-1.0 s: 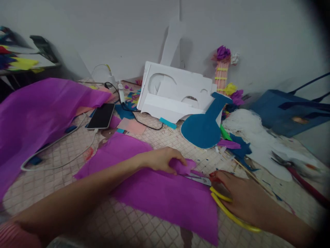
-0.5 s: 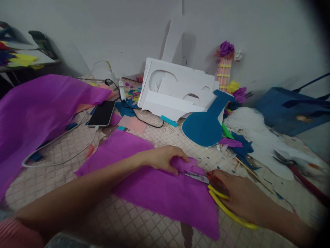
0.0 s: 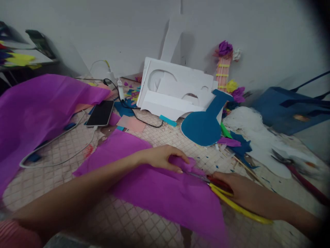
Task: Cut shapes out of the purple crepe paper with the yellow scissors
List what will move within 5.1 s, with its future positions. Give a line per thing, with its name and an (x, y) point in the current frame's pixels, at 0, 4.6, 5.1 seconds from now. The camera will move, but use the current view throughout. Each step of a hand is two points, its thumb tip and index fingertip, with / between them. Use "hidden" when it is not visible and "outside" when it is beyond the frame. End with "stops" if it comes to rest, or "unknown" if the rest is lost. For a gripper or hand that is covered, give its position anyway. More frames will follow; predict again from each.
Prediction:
small purple crepe paper sheet: (156, 185) (152, 189) (151, 190)
left hand: (182, 174)/(192, 165) (186, 176)/(184, 176) (186, 176)/(184, 175)

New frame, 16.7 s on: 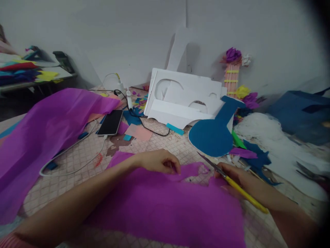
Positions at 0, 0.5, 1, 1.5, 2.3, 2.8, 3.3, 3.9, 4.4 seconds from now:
yellow-handled scissors: (229, 180) (223, 176) (230, 180) (226, 202) (216, 194) (212, 191) (211, 189) stops
right hand: (218, 183)/(214, 178) (214, 178)/(213, 172) (220, 184)/(217, 166) (222, 204)/(220, 199) (209, 199)/(210, 193) (208, 201)/(212, 199) (205, 198)/(208, 197) stops

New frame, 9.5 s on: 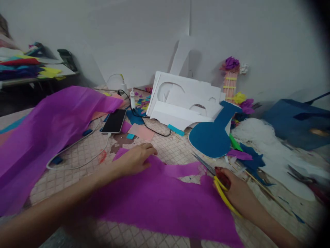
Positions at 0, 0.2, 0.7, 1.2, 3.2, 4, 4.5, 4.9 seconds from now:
yellow-handled scissors: (219, 180) (218, 179) (218, 182) (232, 179) (207, 187) (205, 183) (206, 180) (206, 178)
left hand: (148, 162)/(157, 157) (149, 162)/(154, 161) (152, 160)/(153, 159) (156, 162)/(156, 160) (165, 166)/(171, 167) (166, 167)/(173, 168) (167, 166)/(173, 166) (167, 164)/(174, 164)
right hand: (214, 180)/(215, 175) (215, 180)/(213, 174) (215, 183)/(214, 177) (224, 177)/(227, 173) (203, 192)/(206, 189) (200, 188)/(200, 186) unknown

